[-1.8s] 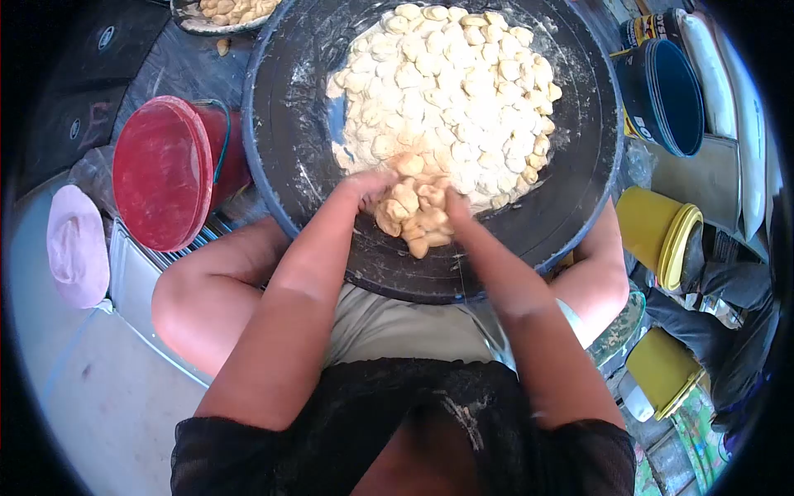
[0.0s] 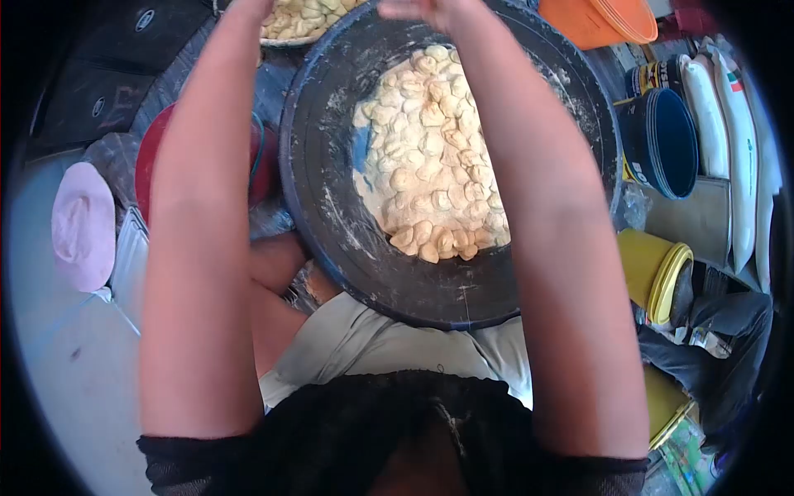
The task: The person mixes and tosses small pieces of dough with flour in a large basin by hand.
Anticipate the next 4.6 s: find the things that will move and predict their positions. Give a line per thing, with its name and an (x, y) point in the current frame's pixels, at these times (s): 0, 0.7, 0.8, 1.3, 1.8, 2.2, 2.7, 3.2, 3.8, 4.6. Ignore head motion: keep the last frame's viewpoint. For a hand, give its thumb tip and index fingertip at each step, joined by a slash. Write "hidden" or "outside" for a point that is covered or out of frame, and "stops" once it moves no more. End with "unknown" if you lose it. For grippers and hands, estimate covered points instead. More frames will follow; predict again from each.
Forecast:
pile of floured dough pieces: (432, 155) (462, 154) (462, 155) (465, 154) (467, 154) (460, 149) (464, 148) (465, 150) (467, 144) (454, 143)
left hand: outside (406, 193)/(413, 209) (404, 191)/(420, 204) (421, 189)/(438, 201) (430, 189)/(430, 202) (382, 170)/(377, 168) (394, 204)/(397, 204) (390, 89)/(386, 61) (333, 58)/(318, 28) (336, 54)/(318, 31)
right hand: outside (454, 235)/(463, 245) (472, 223)/(462, 229) (467, 218)/(447, 216) (462, 200)/(447, 200) (433, 255)/(443, 250) (406, 204)/(394, 202) (424, 219)/(436, 194) (410, 209)/(404, 190) (473, 123)/(487, 111)

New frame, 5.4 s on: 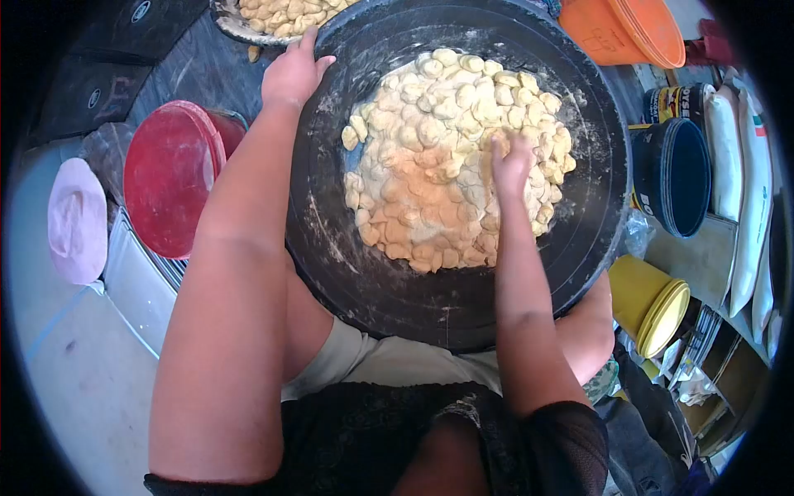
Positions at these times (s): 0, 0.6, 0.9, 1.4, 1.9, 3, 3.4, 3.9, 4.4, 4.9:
pile of floured dough pieces: (455, 160) (456, 160) (454, 158) (453, 158) (463, 173) (471, 194) (455, 171) (452, 163) (456, 164) (453, 157)
left hand: (331, 56)/(309, 30) (332, 55)/(310, 29) (332, 54)/(310, 28) (333, 56)/(312, 29) (387, 206)/(367, 165) (452, 198)/(448, 189) (340, 150)/(349, 150) (380, 176)/(357, 153) (378, 156)/(376, 150) (382, 183)/(383, 179)
right hand: (496, 137)/(504, 129) (443, 157)/(468, 138) (435, 176)/(431, 158) (385, 240)/(373, 227) (631, 375)/(630, 367) (614, 368)/(612, 369) (562, 206)/(563, 181) (457, 139)/(460, 131) (412, 233)/(399, 212) (380, 230)/(377, 214)

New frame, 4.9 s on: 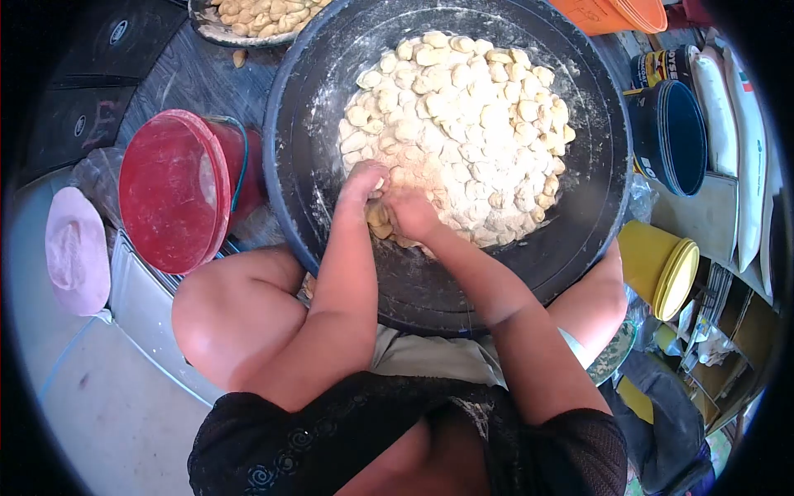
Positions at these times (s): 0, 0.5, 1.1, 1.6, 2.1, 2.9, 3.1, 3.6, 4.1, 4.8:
pile of floured dough pieces: (455, 139) (455, 136) (453, 132) (452, 135) (455, 133) (462, 128) (462, 133) (462, 134) (466, 126) (462, 136)
left hand: (386, 173)/(387, 169) (402, 145)/(398, 143) (396, 135)/(391, 128) (382, 143)/(366, 124) (386, 142)/(357, 144) (418, 103)/(416, 107) (448, 129)/(447, 136) (449, 108)/(454, 87) (448, 96)/(444, 83) (435, 107)/(432, 89)
right hand: (391, 219)/(385, 204) (416, 150)/(410, 139) (434, 123)/(432, 103) (405, 170)/(408, 141) (423, 127)/(428, 106) (469, 100)/(471, 92) (480, 93)/(489, 88) (467, 114)/(474, 94) (494, 116)/(490, 118) (478, 118)/(485, 104)

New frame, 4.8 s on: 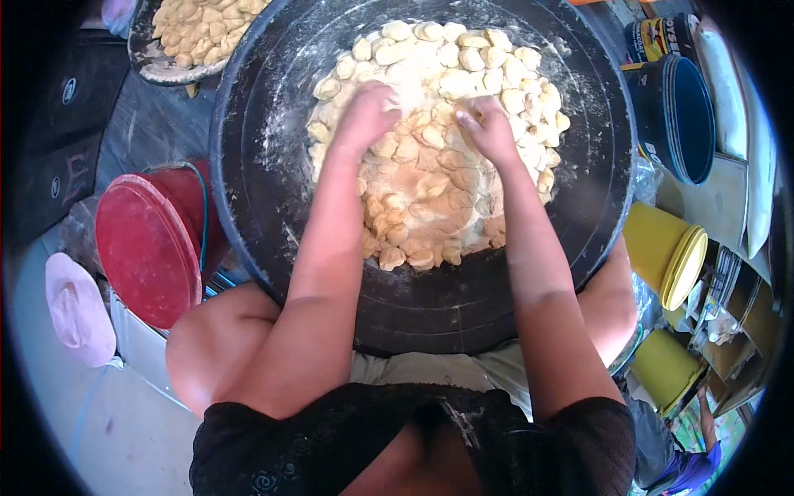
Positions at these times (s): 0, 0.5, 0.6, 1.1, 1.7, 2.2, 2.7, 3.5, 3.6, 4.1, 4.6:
pile of floured dough pieces: (437, 143) (439, 143) (440, 142) (439, 142) (448, 153) (442, 149) (455, 153) (459, 156) (458, 156) (458, 155) (463, 164)
left hand: (401, 115)/(396, 92) (434, 148)/(437, 132) (423, 127)/(423, 118) (458, 157)/(459, 131) (405, 145)/(394, 143) (480, 169)/(474, 143) (441, 132)/(443, 122) (454, 169)/(446, 140) (473, 172)/(467, 138) (475, 216)/(481, 204) (416, 183)/(419, 174)
right hand: (454, 119)/(462, 100) (453, 96)/(464, 67) (454, 93)/(461, 69) (482, 129)/(483, 127) (534, 132)/(540, 119) (496, 158)/(498, 129) (520, 129)/(525, 120) (532, 153)/(536, 142) (512, 153)/(520, 140) (509, 198)/(518, 185) (479, 209)/(497, 177)

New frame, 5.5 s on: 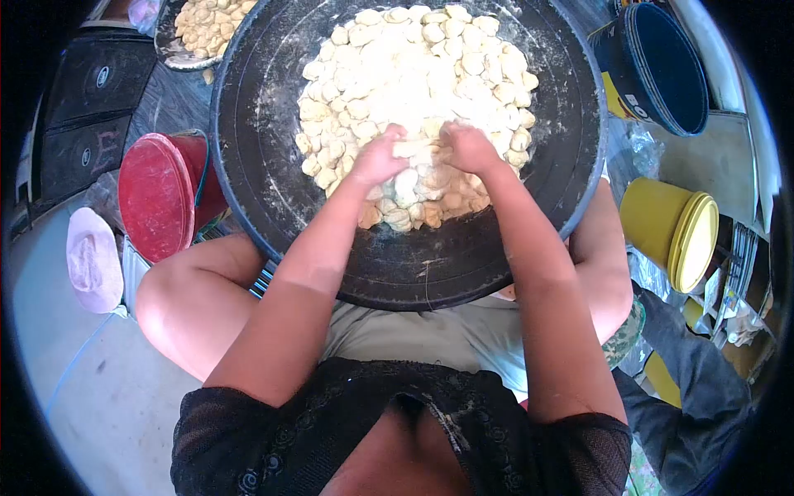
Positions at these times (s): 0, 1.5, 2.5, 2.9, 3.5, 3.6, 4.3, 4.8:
left hand: (405, 155)/(401, 142) (392, 110)/(389, 92) (374, 91)/(370, 79) (377, 94)/(389, 81) (381, 99)/(386, 99) (378, 103)/(383, 109) (451, 156)/(457, 130) (452, 174)/(460, 158)
right hand: (442, 164)/(443, 139) (420, 135)/(425, 89) (393, 130)/(386, 103) (385, 104)/(399, 80) (390, 106)/(391, 90) (388, 103)/(389, 96) (476, 153)/(494, 130) (479, 147)/(514, 141)

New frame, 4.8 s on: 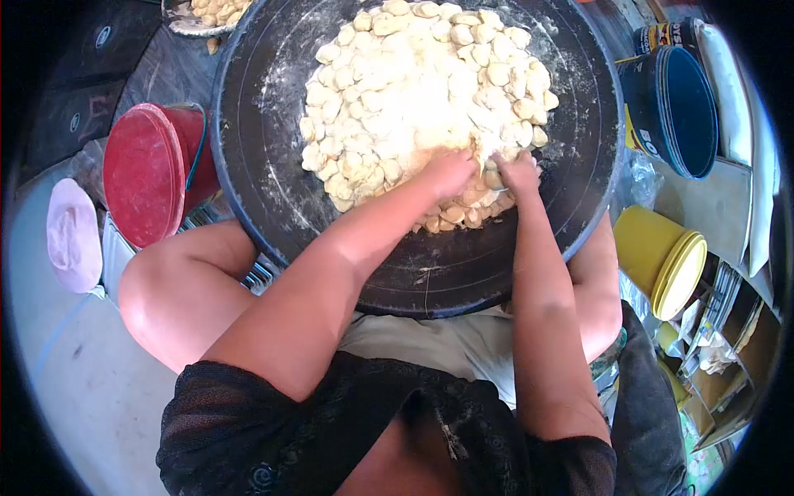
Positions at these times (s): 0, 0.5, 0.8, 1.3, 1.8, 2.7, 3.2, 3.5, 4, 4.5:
pile of floured dough pieces: (427, 114) (427, 116) (429, 115) (435, 116) (433, 114) (430, 114) (419, 122) (418, 119) (411, 112) (401, 109)
left hand: (461, 183)/(470, 168) (442, 180)/(448, 166) (483, 155)/(488, 131) (441, 119)/(446, 100) (412, 120)/(416, 118) (456, 117)/(456, 113) (407, 106)/(411, 104) (267, 77)/(249, 42) (251, 59)/(223, 42) (250, 56)/(224, 42)
right hand: (491, 159)/(525, 157) (444, 172)/(464, 149) (504, 138)/(518, 130) (472, 138)/(470, 120) (468, 128)/(474, 109) (564, 99)/(567, 87) (427, 128)/(413, 104) (442, 118)/(470, 100) (409, 117)/(423, 95) (435, 107)/(425, 103)

